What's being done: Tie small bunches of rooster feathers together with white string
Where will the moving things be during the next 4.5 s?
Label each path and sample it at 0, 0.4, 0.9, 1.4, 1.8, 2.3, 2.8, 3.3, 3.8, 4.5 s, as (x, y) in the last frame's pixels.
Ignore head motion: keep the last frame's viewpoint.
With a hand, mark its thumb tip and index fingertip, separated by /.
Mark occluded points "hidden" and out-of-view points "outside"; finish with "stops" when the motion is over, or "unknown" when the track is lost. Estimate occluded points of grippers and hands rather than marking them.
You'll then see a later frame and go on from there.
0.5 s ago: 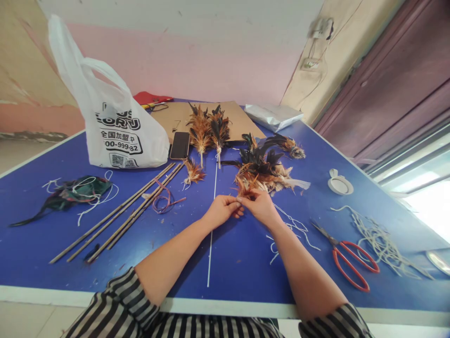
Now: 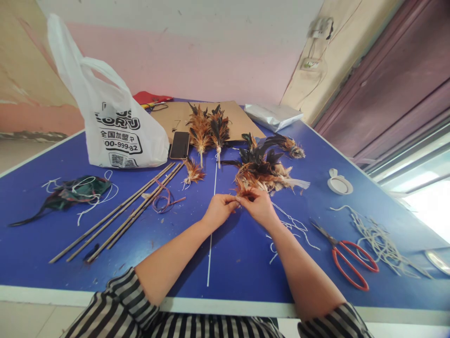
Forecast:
small bunch of orange-brown feathers: (244, 194) (245, 194) (230, 182) (235, 185) (241, 186) (238, 184) (231, 180) stops
left hand: (240, 203)/(243, 204) (239, 203)/(240, 209) (235, 195)/(237, 195) (240, 198)/(242, 200) (241, 201)/(244, 206) (240, 198)/(241, 198) (233, 193)/(234, 193) (234, 194)/(235, 193) (234, 193)/(235, 193) (236, 195)/(238, 196)
right hand: (238, 197)/(238, 197) (238, 197)/(239, 197) (237, 204)/(239, 182) (242, 202)/(242, 185) (246, 203)/(243, 197) (240, 195)/(239, 194) (268, 186)/(266, 186) (260, 190)/(260, 189) (261, 191)/(260, 190) (258, 186)/(261, 189)

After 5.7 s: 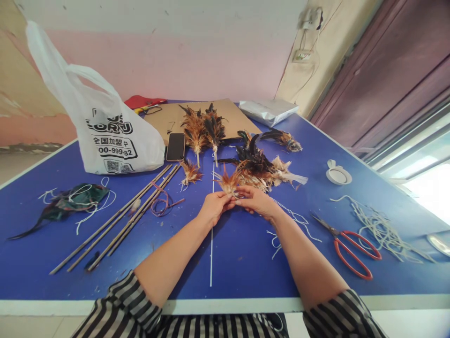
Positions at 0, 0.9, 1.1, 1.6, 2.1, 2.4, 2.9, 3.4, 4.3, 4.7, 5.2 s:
small bunch of orange-brown feathers: (229, 185) (214, 176) (213, 176) (207, 173) (221, 176) (232, 181) (233, 184) (240, 190) (230, 182) stops
left hand: (234, 195)/(235, 195) (219, 185)/(219, 185) (219, 185)/(219, 186) (215, 182)/(215, 182) (227, 187)/(227, 188) (236, 193)/(236, 194) (239, 198)/(239, 200) (242, 203)/(243, 205) (236, 194)/(238, 195) (237, 197)/(240, 197) (238, 196)/(240, 198)
right hand: (238, 201)/(235, 191) (234, 182)/(230, 177) (240, 185)/(234, 173) (230, 185)/(230, 186) (241, 183)/(237, 179) (235, 191)/(233, 192) (237, 193)/(238, 197) (237, 196)/(235, 195) (237, 198)/(241, 181) (238, 199)/(238, 183) (294, 200)/(291, 202)

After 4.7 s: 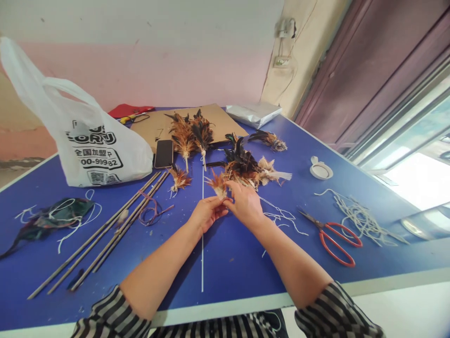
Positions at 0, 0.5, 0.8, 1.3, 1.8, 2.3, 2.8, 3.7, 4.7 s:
small bunch of orange-brown feathers: (219, 185) (220, 185) (222, 185) (221, 184) (262, 191) (238, 182) (215, 184) (208, 194) (214, 200)
short piece of white string: (268, 202) (268, 202) (272, 206) (276, 201) (268, 205) (259, 206) (221, 200) (214, 204) (215, 210)
left hand: (225, 199)/(228, 199) (226, 198)/(229, 200) (227, 199)/(229, 200) (226, 199)/(228, 199) (266, 207)/(267, 208) (242, 194)/(246, 193) (219, 200)/(223, 198) (213, 207)/(217, 206) (218, 214)/(220, 216)
right hand: (226, 200)/(226, 185) (279, 198)/(277, 199) (295, 214)/(293, 214) (289, 198)/(290, 197) (271, 204)/(268, 202) (266, 211)/(266, 214) (229, 217)/(223, 194) (223, 204)/(223, 206) (224, 203)/(220, 205)

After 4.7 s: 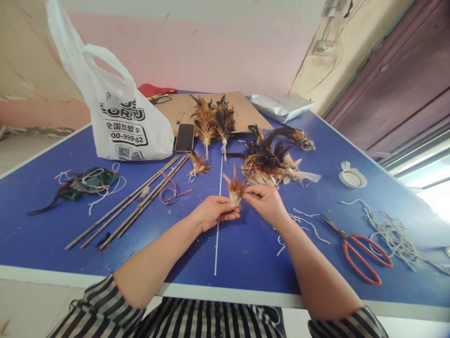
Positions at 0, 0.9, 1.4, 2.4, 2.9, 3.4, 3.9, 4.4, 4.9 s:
small bunch of orange-brown feathers: (235, 191) (253, 220) (232, 183) (233, 183) (236, 188) (232, 184) (237, 187) (236, 189) (231, 193)
short piece of white string: (238, 201) (241, 215) (231, 199) (229, 195) (226, 198) (225, 194) (230, 195) (231, 201) (232, 204)
left hand: (238, 205)/(239, 207) (246, 225)/(242, 232) (232, 196)/(231, 200) (231, 194)/(230, 198) (230, 197)/(232, 200) (227, 193)/(228, 195) (235, 196)/(233, 203) (229, 202)/(227, 206) (234, 202)/(234, 207)
right hand: (245, 195)/(241, 196) (243, 212)/(244, 212) (237, 204)/(234, 207) (232, 199)/(233, 201) (232, 205)/(230, 208) (231, 193)/(232, 194) (232, 194)/(235, 196) (233, 196)/(238, 200) (233, 201)/(235, 208)

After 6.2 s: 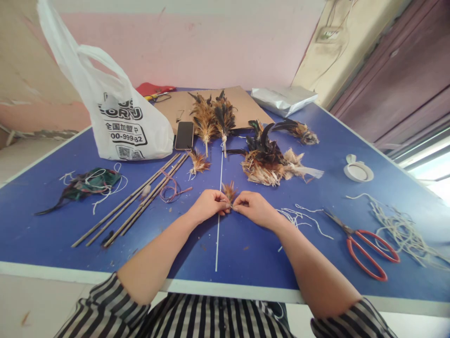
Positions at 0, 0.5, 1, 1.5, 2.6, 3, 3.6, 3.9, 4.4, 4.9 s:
small bunch of orange-brown feathers: (229, 193) (230, 198) (230, 202) (231, 204) (229, 205) (229, 205) (234, 189) (204, 164) (207, 167) (207, 167)
short piece of white string: (231, 207) (231, 207) (232, 206) (232, 205) (230, 205) (229, 205) (225, 193) (219, 189) (210, 183) (201, 178)
left hand: (231, 206)/(230, 206) (232, 209)/(230, 206) (229, 204)/(233, 205) (226, 205)/(229, 207) (226, 213)/(225, 220) (224, 213)/(226, 213) (223, 197)/(220, 199) (202, 170)/(200, 173) (233, 178)/(228, 182) (239, 189)/(235, 193)
right hand: (237, 207)/(234, 210) (234, 203)/(228, 199) (237, 205)/(229, 204) (236, 203)/(233, 202) (238, 203)/(237, 204) (239, 203)/(235, 199) (265, 181)/(263, 176) (266, 180)/(264, 175) (290, 176)/(287, 175) (278, 179)/(278, 180)

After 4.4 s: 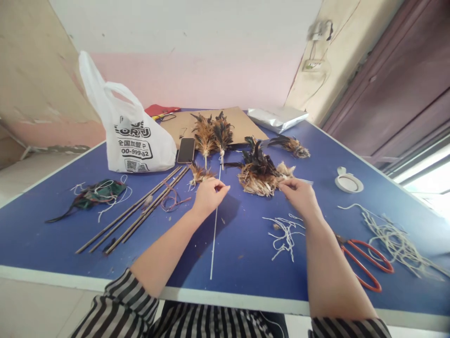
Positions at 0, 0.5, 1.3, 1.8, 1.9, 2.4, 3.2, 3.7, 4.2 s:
short piece of white string: (208, 194) (200, 188) stops
loose tan and cream feathers: hidden hidden (259, 188) (249, 194) (249, 194) (249, 194) (252, 193) (246, 204) (249, 193)
left hand: (228, 189)/(224, 192) (234, 199)/(230, 203) (241, 205)/(239, 208) (237, 194)/(238, 188) (236, 194)/(237, 188) (239, 193)/(241, 186) (245, 198)/(248, 191) (241, 205)/(248, 201) (239, 194)/(240, 191)
right hand: (281, 187)/(279, 186) (271, 190)/(271, 191) (267, 195)/(266, 197) (254, 201)/(253, 202) (257, 197)/(255, 198) (266, 191)/(264, 186) (262, 190)/(262, 193) (251, 215)/(253, 218) (256, 194)/(261, 198)

